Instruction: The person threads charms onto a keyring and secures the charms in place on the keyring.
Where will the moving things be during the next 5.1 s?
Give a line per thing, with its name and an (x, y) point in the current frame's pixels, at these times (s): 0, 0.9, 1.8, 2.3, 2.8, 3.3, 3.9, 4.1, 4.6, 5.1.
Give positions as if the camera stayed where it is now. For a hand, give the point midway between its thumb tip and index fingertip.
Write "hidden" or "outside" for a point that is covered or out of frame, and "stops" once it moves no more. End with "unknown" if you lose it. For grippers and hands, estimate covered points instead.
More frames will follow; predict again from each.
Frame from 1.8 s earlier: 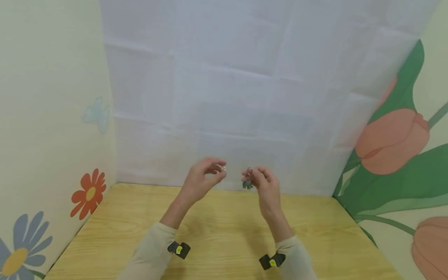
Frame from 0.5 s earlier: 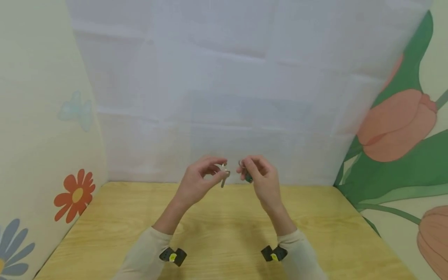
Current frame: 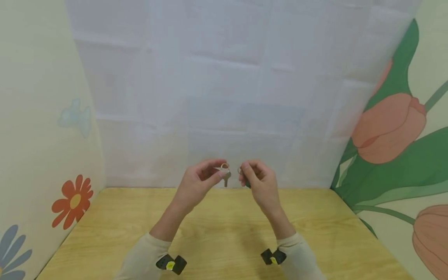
silver keyring with key: (226, 173) (236, 178) (232, 181) (230, 182) (230, 181) (229, 178) (233, 177) stops
left hand: (218, 168) (227, 172) (223, 170) (223, 170) (222, 170) (221, 168) (222, 169) (222, 169) (222, 172) (223, 173)

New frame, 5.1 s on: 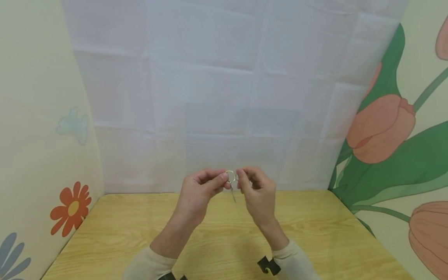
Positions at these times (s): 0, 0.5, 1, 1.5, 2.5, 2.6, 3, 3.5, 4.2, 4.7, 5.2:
green charm with metal clasp: (238, 180) (239, 179) (236, 176) (232, 172) (238, 189) (238, 189) (239, 186) (232, 190) (239, 192) stops
left hand: (219, 175) (221, 176) (222, 175) (213, 170) (219, 174) (219, 173) (216, 171) (217, 172) (221, 178) (225, 180) (227, 183)
right hand: (230, 173) (233, 172) (231, 173) (229, 174) (226, 178) (226, 179) (222, 186) (225, 175) (229, 175) stops

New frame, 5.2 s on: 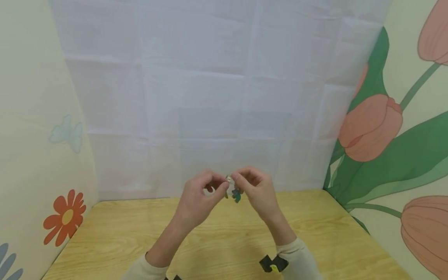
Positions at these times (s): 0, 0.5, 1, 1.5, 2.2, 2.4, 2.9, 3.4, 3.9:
left hand: (221, 185) (224, 189) (226, 187) (221, 184) (226, 192) (227, 190) (224, 188) (221, 186) (224, 189)

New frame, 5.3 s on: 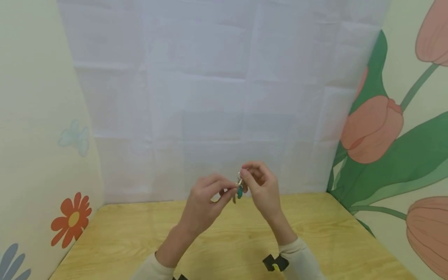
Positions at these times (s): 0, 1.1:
silver keyring with key: (237, 185) (228, 187)
left hand: (229, 191) (217, 184)
right hand: (234, 171) (226, 183)

